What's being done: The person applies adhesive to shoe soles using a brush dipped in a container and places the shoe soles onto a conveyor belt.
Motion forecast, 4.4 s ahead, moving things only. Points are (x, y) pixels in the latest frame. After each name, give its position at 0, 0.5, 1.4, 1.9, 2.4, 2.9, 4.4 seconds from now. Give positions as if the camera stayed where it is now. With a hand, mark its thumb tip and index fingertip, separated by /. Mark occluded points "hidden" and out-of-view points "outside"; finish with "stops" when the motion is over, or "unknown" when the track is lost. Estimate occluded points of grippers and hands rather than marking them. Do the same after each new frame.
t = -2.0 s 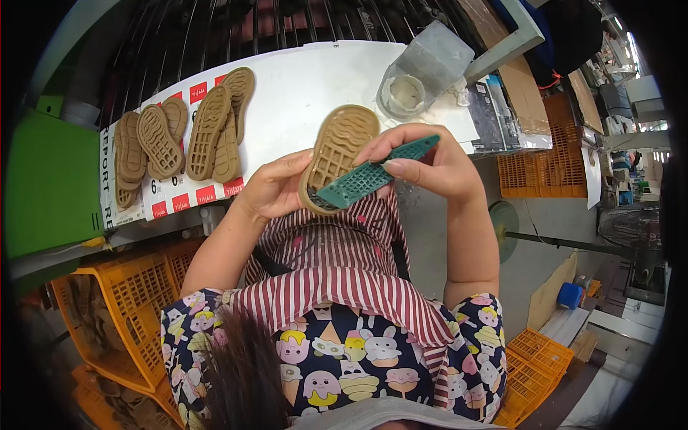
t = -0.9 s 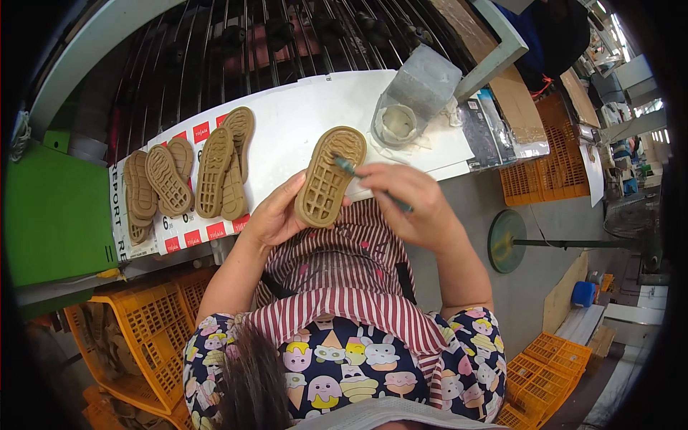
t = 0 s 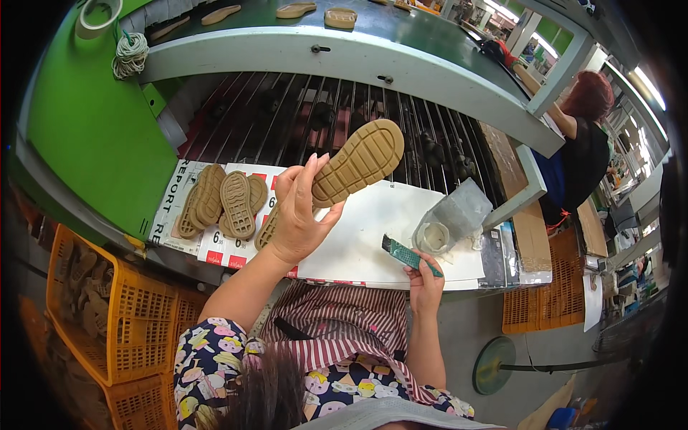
green glue brush: (410, 256) (403, 258) (391, 264) (394, 261) (411, 260) (447, 242) (406, 268)
tan rubber shoe sole: (357, 163) (354, 166) (419, 126) hidden hidden hidden hidden
tan rubber shoe sole: (268, 227) (268, 227) (268, 227) (268, 227) (270, 205) (302, 218) (353, 258)
left hand: (335, 202)/(317, 155) (338, 204)/(312, 151) (387, 116)/(423, 125) (377, 122)/(383, 111) (277, 218)/(264, 196) (296, 211)/(315, 216) (379, 266)/(387, 237)
right hand: (425, 261)/(420, 253) (417, 262)/(413, 254) (403, 267)/(399, 261) (407, 264)/(401, 256) (425, 263)/(421, 255) (444, 240)/(450, 239) (402, 275)/(413, 264)

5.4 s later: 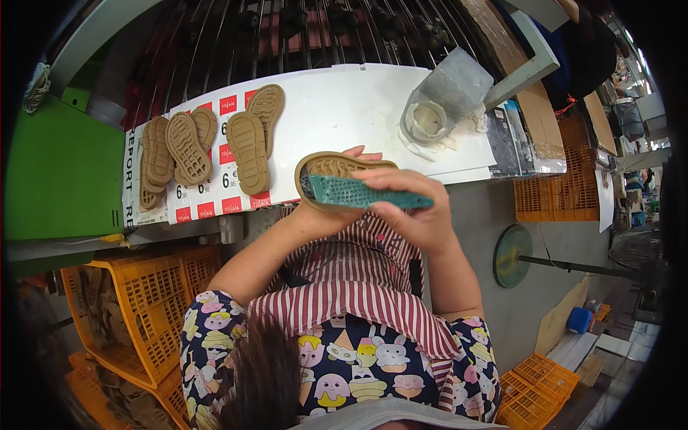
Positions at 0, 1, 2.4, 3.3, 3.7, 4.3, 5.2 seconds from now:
green glue brush: (365, 195) (403, 199) (366, 179) (398, 149) (394, 156) (410, 153) (448, 133)
tan rubber shoe sole: (342, 177) (336, 169) (354, 159) outside hidden hidden hidden
tan rubber shoe sole: (248, 153) (248, 153) (248, 153) (248, 153) (248, 153) (251, 143) (311, 147)
left hand: (379, 205)/(388, 174) (330, 189)/(357, 151) (321, 153)/(357, 156) outside (395, 12)/(402, 12) (264, 163)/(238, 155) (338, 170)/(316, 117)
right hand: (374, 206)/(369, 182) (424, 191)/(411, 181) (398, 212)/(381, 200) (410, 156)/(405, 145) (405, 162)/(398, 152) (425, 157)/(418, 146) (444, 129)/(449, 133)

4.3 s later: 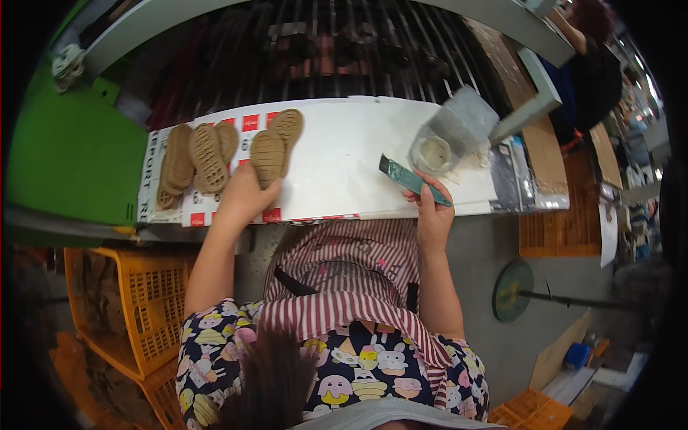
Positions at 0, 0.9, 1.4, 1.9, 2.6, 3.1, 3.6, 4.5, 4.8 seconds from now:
green glue brush: (413, 182) (449, 164) (457, 179) (408, 193) (350, 217) (374, 209) (397, 212) (382, 223) (399, 198)
tan rubber shoe sole: (267, 160) (322, 169) (333, 168) (338, 175) (345, 184) (348, 205) (358, 214) (362, 221) (357, 209)
left hand: (277, 180)/(254, 170) (345, 193)/(329, 142) (364, 184)/(336, 133) unknown
right hand: (426, 186)/(421, 175) (445, 160)/(450, 164) (460, 178)/(458, 178) (405, 203)/(416, 190) (347, 231)/(355, 213) (381, 215)/(375, 199) (412, 204)/(400, 199) (394, 215)/(380, 212) (412, 187)/(400, 184)

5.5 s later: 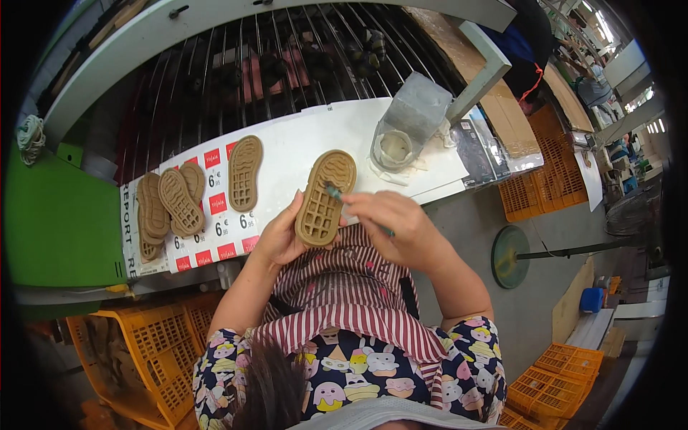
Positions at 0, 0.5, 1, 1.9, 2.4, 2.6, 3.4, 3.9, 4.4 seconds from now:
green glue brush: (355, 206) (406, 172) (380, 184) (404, 186) (436, 164) (427, 158) (409, 154) (409, 155) (416, 159)
tan rubber shoe sole: (326, 198) (310, 178) outside outside hidden hidden hidden hidden hidden
tan rubber shoe sole: (244, 173) (244, 173) (244, 173) (244, 173) (244, 162) (239, 169) (230, 182) (263, 181) (277, 183)
left hand: (295, 192)/(332, 194) (281, 179)/(315, 176) outside (311, 132)/(306, 123) (250, 172)/(221, 149) (247, 193)/(218, 176) (219, 200)/(243, 188) (235, 188)/(267, 181) (289, 204)/(290, 165)
right hand: (366, 219)/(354, 209) (421, 177)/(413, 165) (392, 183)/(382, 176) (422, 184)/(414, 176) (448, 168)/(443, 160) (432, 162)/(430, 155) (405, 151)/(412, 153) (405, 151)/(412, 154) (419, 151)/(419, 158)

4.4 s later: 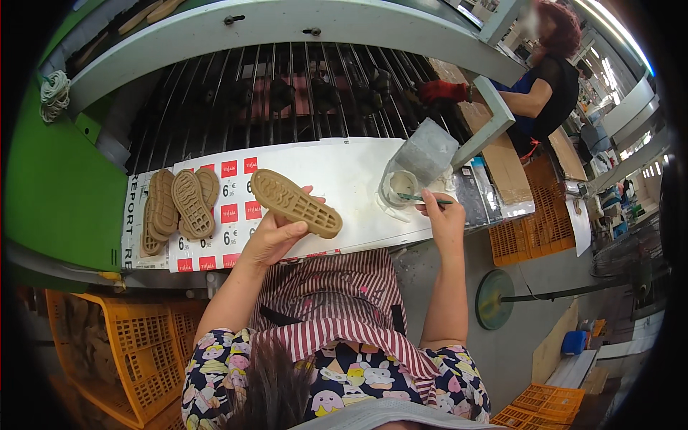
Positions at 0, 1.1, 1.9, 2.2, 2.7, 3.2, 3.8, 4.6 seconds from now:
green glue brush: (421, 199) (394, 217) (342, 244) (336, 253) (360, 242) (383, 242) (367, 248) (406, 198)
tan rubber shoe sole: (296, 203) (313, 212) (323, 219) (325, 225) (345, 257) (329, 234) (346, 248) (333, 231)
left hand: (305, 224)/(309, 188) (343, 221)/(320, 177) (346, 227)/(316, 186) (351, 233)/(328, 192) (352, 294)/(365, 259) (328, 260)/(346, 216) (328, 230)/(359, 237) (305, 227)/(338, 227)
right hand: (425, 192)/(424, 198) (401, 224)/(405, 214) (341, 254)/(348, 239) (338, 263)/(341, 245) (372, 231)/(362, 228) (396, 231)/(385, 227) (377, 238)/(367, 238) (416, 194)/(408, 186)

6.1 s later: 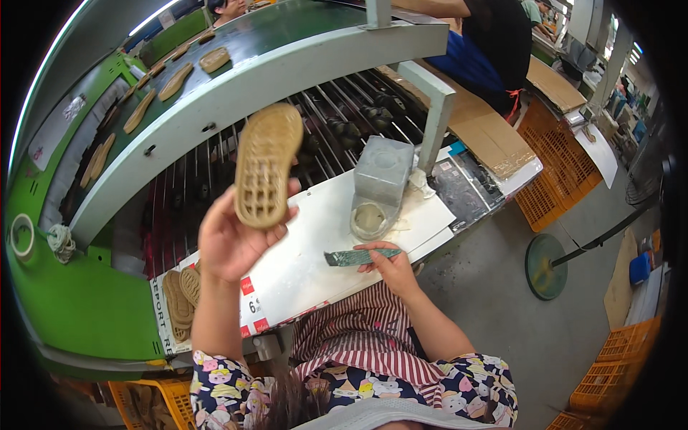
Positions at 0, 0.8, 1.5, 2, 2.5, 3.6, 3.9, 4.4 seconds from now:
green glue brush: (361, 257) (357, 262) (366, 252) (370, 251) (375, 257) stops
tan rubber shoe sole: (267, 166) (261, 34) hidden hidden hidden hidden hidden hidden
olive and navy shoe upper: hidden hidden hidden hidden (256, 170) (254, 191) (255, 193) (253, 171)
left hand: (232, 187)/(274, 166) (238, 224)/(232, 209) (220, 303)/(205, 290) (221, 301)/(200, 289) (266, 197)/(243, 177) (259, 218)/(249, 182) (261, 223)/(251, 186) (262, 182)/(246, 161)
right hand: (372, 252)/(363, 248) (370, 258)/(360, 253) (379, 247)/(372, 242) (386, 247)/(378, 241) (391, 251)/(384, 246) stops

